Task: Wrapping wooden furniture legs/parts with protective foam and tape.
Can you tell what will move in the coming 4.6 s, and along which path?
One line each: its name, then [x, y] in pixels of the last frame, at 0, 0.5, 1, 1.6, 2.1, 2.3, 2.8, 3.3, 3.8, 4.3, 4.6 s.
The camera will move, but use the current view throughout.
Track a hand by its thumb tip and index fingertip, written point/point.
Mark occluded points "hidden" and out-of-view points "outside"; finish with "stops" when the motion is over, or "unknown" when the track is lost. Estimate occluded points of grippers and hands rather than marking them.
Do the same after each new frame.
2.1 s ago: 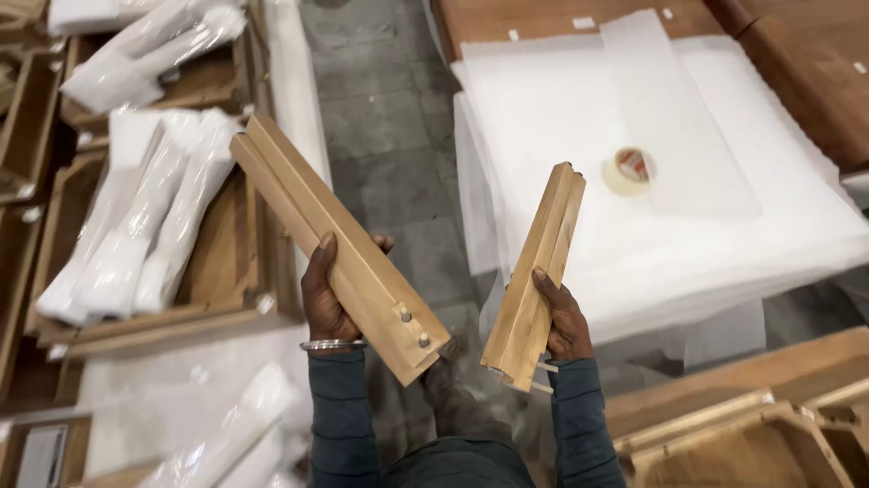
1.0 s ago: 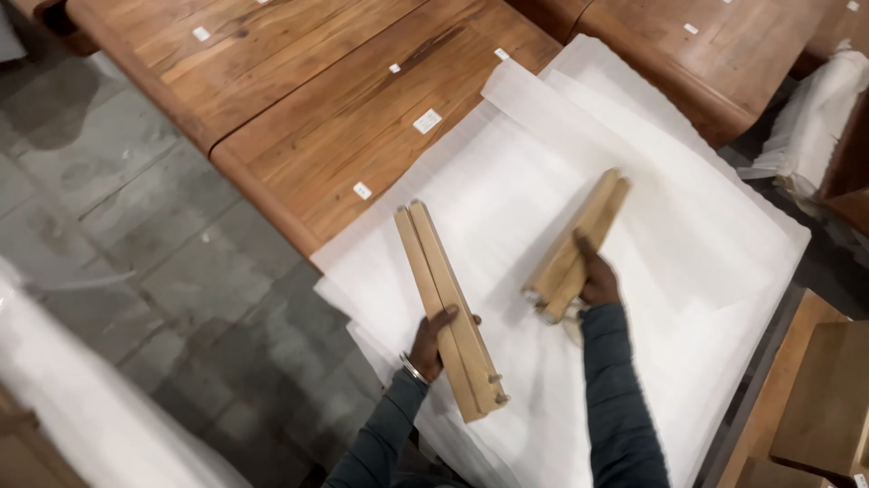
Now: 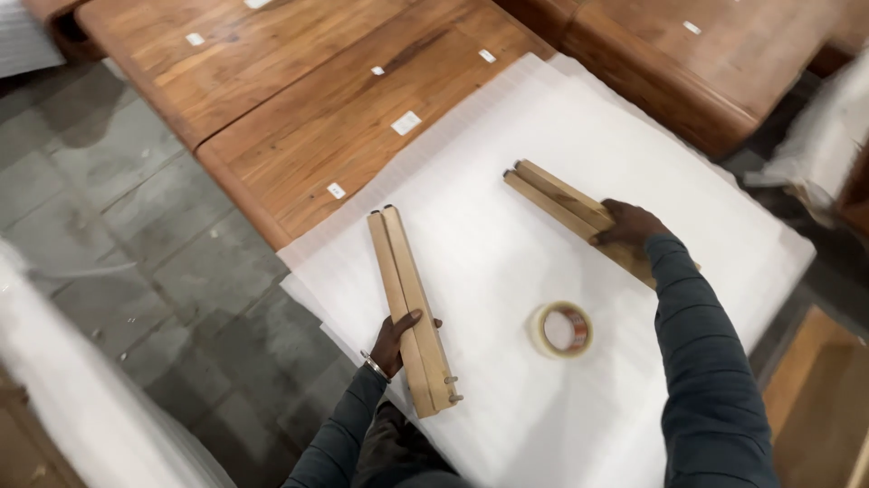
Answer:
pair of wooden legs: [593, 221] [589, 203] [576, 208] stops
wooden leg with bolts: [401, 314] [395, 321] [391, 310] [394, 302] [398, 281] [405, 281] [410, 272] [439, 327] [422, 361] stops
wooden leg with bolts: [418, 308] [413, 313] [410, 305] [413, 296] [412, 271] [418, 275] [504, 268] [472, 233] [487, 237] [526, 232] [502, 210]
roll of clear tape: [559, 329] [559, 329] [557, 333] [637, 337] [595, 313] stops
left hand: [419, 313]/[431, 316] [416, 317]/[428, 322] [412, 311]/[423, 314] [416, 302]/[424, 304] [428, 299]/[433, 307] [432, 312]/[436, 310] [422, 296]/[428, 284] [417, 332]/[432, 314] [418, 369]/[434, 359] [416, 375]/[432, 355] [415, 371]/[429, 353]
right hand: [591, 245]/[603, 203] [582, 221]/[597, 190] [542, 339]/[548, 321] [575, 345]/[601, 324] [418, 367]/[457, 309] [425, 361]/[461, 320] [477, 312]/[497, 307] [442, 338]/[460, 318] [449, 275]/[497, 258] [499, 271]/[535, 258] [478, 280]/[504, 259]

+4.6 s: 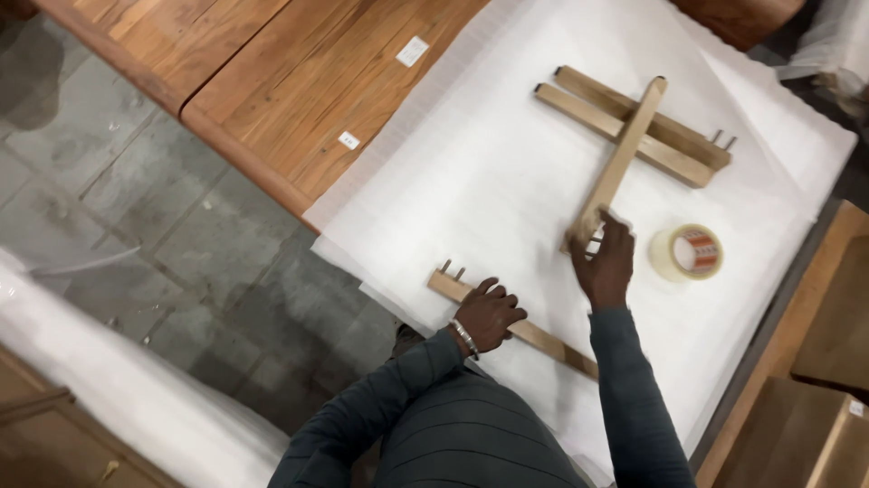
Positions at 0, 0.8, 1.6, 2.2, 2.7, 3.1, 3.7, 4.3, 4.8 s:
wooden leg with bolts: [616, 165] [652, 171] stops
white foam sheet: [577, 224] [577, 224] [577, 224] [577, 224] [587, 259] [584, 258] [513, 320] [520, 312] [523, 316]
left hand: [508, 337]/[521, 317] [459, 342]/[471, 321] [460, 338]/[486, 325] [460, 344]/[480, 327] [474, 342]/[474, 332] [475, 341]/[470, 335] [509, 296]/[500, 292] [502, 298]/[509, 272] [484, 305]/[497, 273]
right hand: [568, 237]/[599, 212] [509, 340]/[519, 315] [504, 332]/[517, 312] [506, 335]/[520, 315] [503, 340]/[517, 316] [502, 341]/[515, 321] [532, 323]/[542, 309] [508, 317]/[524, 293] [602, 221]/[641, 194]

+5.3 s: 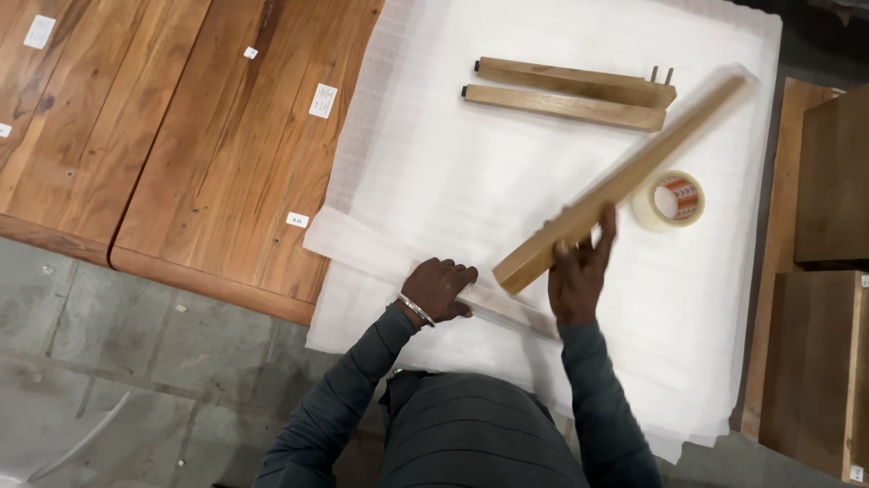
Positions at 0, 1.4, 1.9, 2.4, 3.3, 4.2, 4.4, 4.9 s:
wooden leg with bolts: [622, 183] [698, 290] [525, 253] [507, 289] [520, 279] [527, 292] [522, 292] [520, 292]
right hand: [558, 245]/[607, 204] [660, 298]/[688, 308] [540, 295]/[548, 256] [531, 317]/[524, 282] [541, 300]/[535, 277] [536, 311]/[530, 286] stops

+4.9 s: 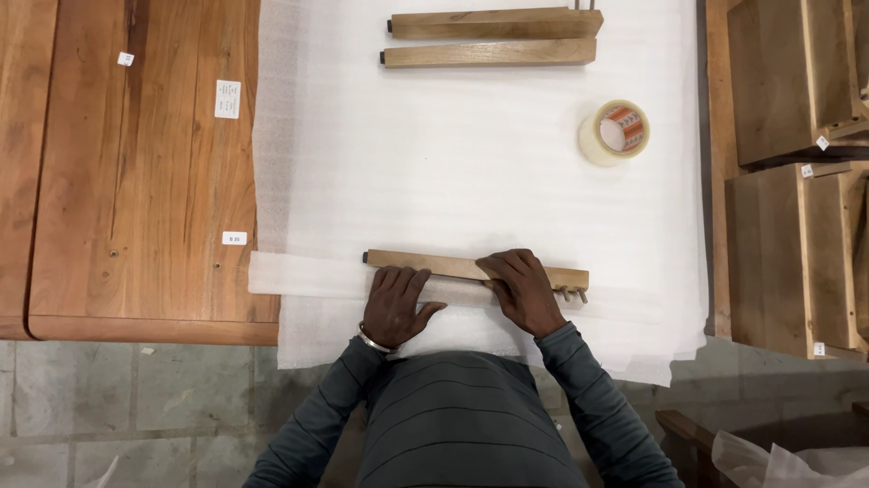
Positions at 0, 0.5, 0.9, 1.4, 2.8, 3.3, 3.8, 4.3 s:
wooden leg with bolts: [468, 291] [467, 291] [471, 292] [472, 292] [474, 239] [470, 240] [472, 253] [472, 253]
wooden leg with bolts: [477, 270] [474, 268] [478, 271] [482, 271] [476, 226] [470, 223] [474, 234] [474, 234]
roll of clear tape: [614, 133] [614, 133] [614, 133] [614, 133] [614, 133] [602, 142] [538, 173] [476, 229]
white foam sheet: [464, 291] [464, 291] [468, 293] [467, 294] [472, 237] [473, 236] [467, 252] [467, 252]
left hand: [445, 304]/[426, 270] [445, 302]/[431, 261] [445, 302]/[435, 265] [445, 304]/[437, 265] [467, 236]/[448, 217] [464, 220]/[449, 210] [481, 223]/[460, 196] [465, 238]/[456, 230]
right hand: [491, 281]/[482, 261] [474, 299]/[482, 257] [485, 300]/[488, 258] [489, 285]/[488, 260] [511, 207]/[514, 183] [577, 166]/[585, 150] [544, 197]/[552, 166] [480, 262]/[486, 233]

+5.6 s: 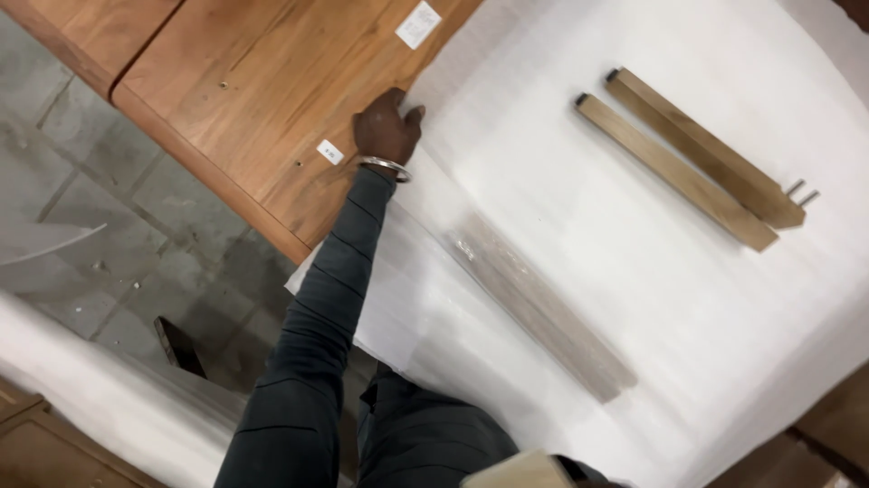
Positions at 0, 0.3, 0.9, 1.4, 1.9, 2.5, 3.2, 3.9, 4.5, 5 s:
roll of clear tape: [519, 474] [497, 413] [497, 413] [497, 413] [497, 413] [497, 413] [497, 413] [497, 413] [497, 413] outside
white foam sheet: [540, 306] [526, 304] [509, 285] [509, 290] [501, 292] [528, 308] [549, 317] [560, 318] [557, 313] [548, 310]
small cutting blade: hidden hidden [426, 89] [423, 80] [421, 110] hidden hidden hidden hidden hidden
left hand: [422, 110]/[402, 97] [421, 114]/[410, 107] [406, 111]/[408, 99] [420, 99]/[412, 111] [420, 88]/[414, 113] [423, 88]/[409, 109] [455, 105]/[442, 81] [568, 323]/[576, 277] [532, 319]/[583, 307] [524, 316]/[572, 311]
right hand: outside/[645, 459] [462, 113]/[453, 80] [418, 97]/[421, 87] [425, 87]/[414, 73] [429, 138]/[418, 113] [518, 247]/[530, 224] [731, 478]/[745, 468] [581, 329]/[586, 323] [574, 424]/[588, 416] outside

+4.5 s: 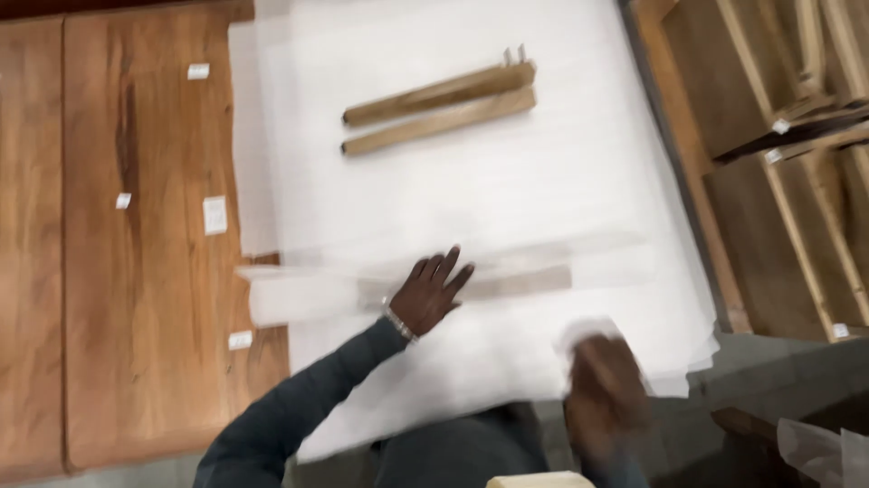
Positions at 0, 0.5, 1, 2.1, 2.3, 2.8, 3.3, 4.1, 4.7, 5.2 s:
wooden leg with bolts: [466, 289] [460, 295] [467, 293] [478, 265] [475, 259] [480, 310] [443, 273] [455, 277] [455, 267] [442, 259]
wooden leg with bolts: [466, 278] [460, 282] [469, 281] [477, 250] [474, 244] [481, 296] [439, 260] [450, 265] [450, 256] [435, 248]
roll of clear tape: [540, 481] [538, 477] [483, 323] [477, 331] [475, 309] [470, 259] [468, 264] [507, 316] [497, 326] [524, 455]
white foam sheet: [466, 282] [459, 287] [454, 285] [468, 262] [467, 259] [478, 313] [443, 275] [459, 278] [467, 272] [446, 260]
left hand: [460, 304]/[471, 261] [452, 308]/[468, 271] [453, 307]/[465, 278] [448, 297]/[452, 237] [452, 299]/[456, 235] [464, 317]/[484, 285] [461, 297]/[443, 262] [491, 281]/[497, 273] [493, 273]/[489, 279] [490, 283]/[491, 240]
right hand: [537, 337]/[538, 322] outside [478, 272]/[471, 286] [475, 324]/[473, 319] [471, 284]/[474, 278] [461, 245]/[476, 225] [461, 236]/[459, 239] [482, 288]/[490, 288] [485, 296]/[487, 291] [547, 460]/[532, 428]

